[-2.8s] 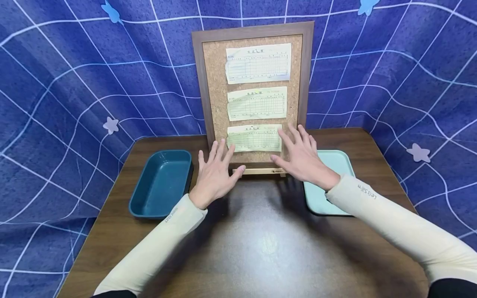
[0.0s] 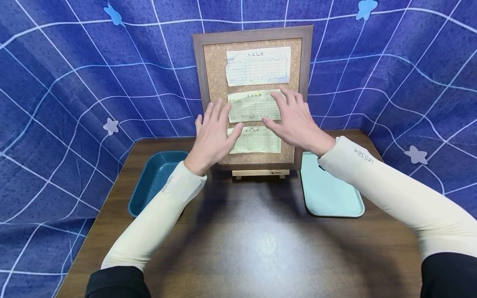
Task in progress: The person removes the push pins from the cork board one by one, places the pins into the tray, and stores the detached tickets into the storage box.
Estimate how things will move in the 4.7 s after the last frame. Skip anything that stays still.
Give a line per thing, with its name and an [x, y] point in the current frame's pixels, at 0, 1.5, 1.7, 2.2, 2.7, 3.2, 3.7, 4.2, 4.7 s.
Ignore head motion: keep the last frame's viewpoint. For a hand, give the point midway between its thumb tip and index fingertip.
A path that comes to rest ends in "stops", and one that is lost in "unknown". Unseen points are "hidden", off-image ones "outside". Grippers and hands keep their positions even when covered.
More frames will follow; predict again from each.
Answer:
left hand: [231, 112] [224, 97] [224, 96] [225, 89] [224, 85] [222, 82] [223, 76] stops
right hand: [262, 105] [267, 82] [268, 79] [267, 72] [265, 67] [265, 62] [261, 57] [257, 55] [256, 55]

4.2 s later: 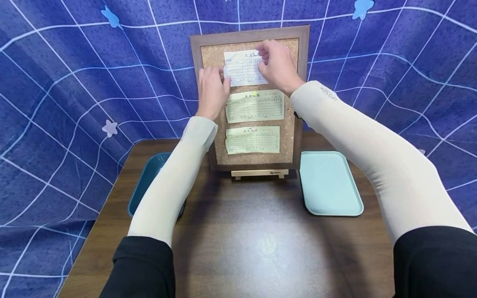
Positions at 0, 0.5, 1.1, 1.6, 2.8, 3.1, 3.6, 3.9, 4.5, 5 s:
white paper ticket: [254, 67] [254, 67] [254, 68] [254, 67] [252, 68] [253, 68] [253, 67] [254, 67] [246, 64] [232, 64]
left hand: [221, 73] [220, 73] [220, 74] [219, 73] [218, 72] [218, 74] [218, 72] [217, 70] [208, 67] [194, 69]
right hand: [254, 55] [253, 56] [253, 54] [252, 52] [250, 54] [250, 54] [251, 54] [252, 55] [257, 54] [273, 54]

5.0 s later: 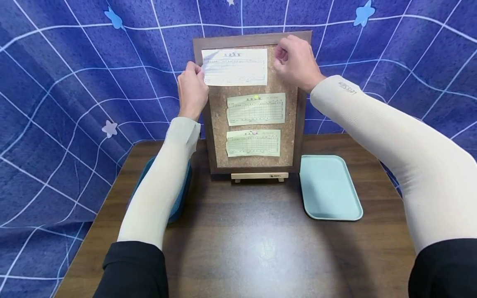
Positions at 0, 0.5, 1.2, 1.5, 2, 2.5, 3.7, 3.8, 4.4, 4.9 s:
white paper ticket: [235, 67] [228, 74] [207, 77] [195, 83] [177, 93] [162, 109] [155, 149] [156, 152] [158, 167] [157, 178]
left hand: [196, 71] [188, 75] [167, 83] [156, 89] [137, 100] [122, 116] [120, 157] [121, 159] [123, 170] [128, 176]
right hand: [275, 58] [287, 62] [299, 69] [304, 69] [311, 75] [317, 86] [323, 113] [323, 115] [324, 127] [324, 132]

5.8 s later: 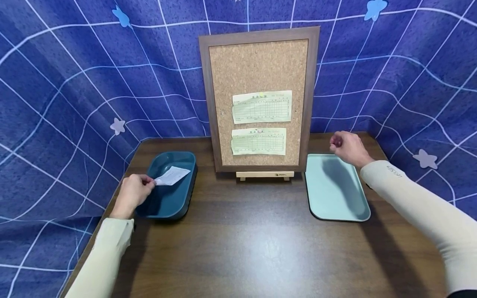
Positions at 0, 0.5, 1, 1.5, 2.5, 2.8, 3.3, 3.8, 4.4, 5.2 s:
white paper ticket: [171, 176] [176, 176] [182, 174] [180, 174] [176, 178] [177, 183] stops
left hand: [148, 183] [155, 187] [160, 192] [163, 195] [166, 192] [171, 185] [178, 179] [182, 177] [183, 172] [189, 159]
right hand: [328, 145] [325, 156] [325, 169] [324, 173] [323, 172] [320, 167] [314, 160] [310, 158] [305, 155] [298, 142]

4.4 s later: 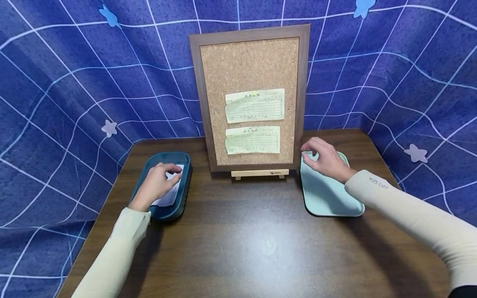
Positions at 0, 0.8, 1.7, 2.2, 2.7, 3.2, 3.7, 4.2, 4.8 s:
left hand: [177, 173] [183, 159] [195, 146] [203, 139] [209, 132] [214, 123] [218, 113] [221, 109] [223, 106]
right hand: [298, 152] [292, 140] [287, 134] [280, 132] [277, 130] [275, 128] [271, 117] [264, 105] [260, 100]

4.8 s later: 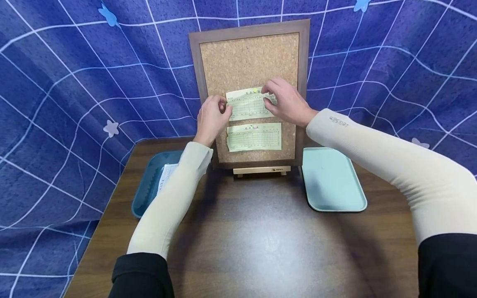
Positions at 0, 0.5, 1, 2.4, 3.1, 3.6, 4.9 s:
left hand: [224, 104] [224, 102] [223, 100] [224, 98] [223, 98] [223, 98] [217, 97]
right hand: [260, 97] [254, 93] [249, 91] [248, 91] [248, 92] [249, 93] [257, 90]

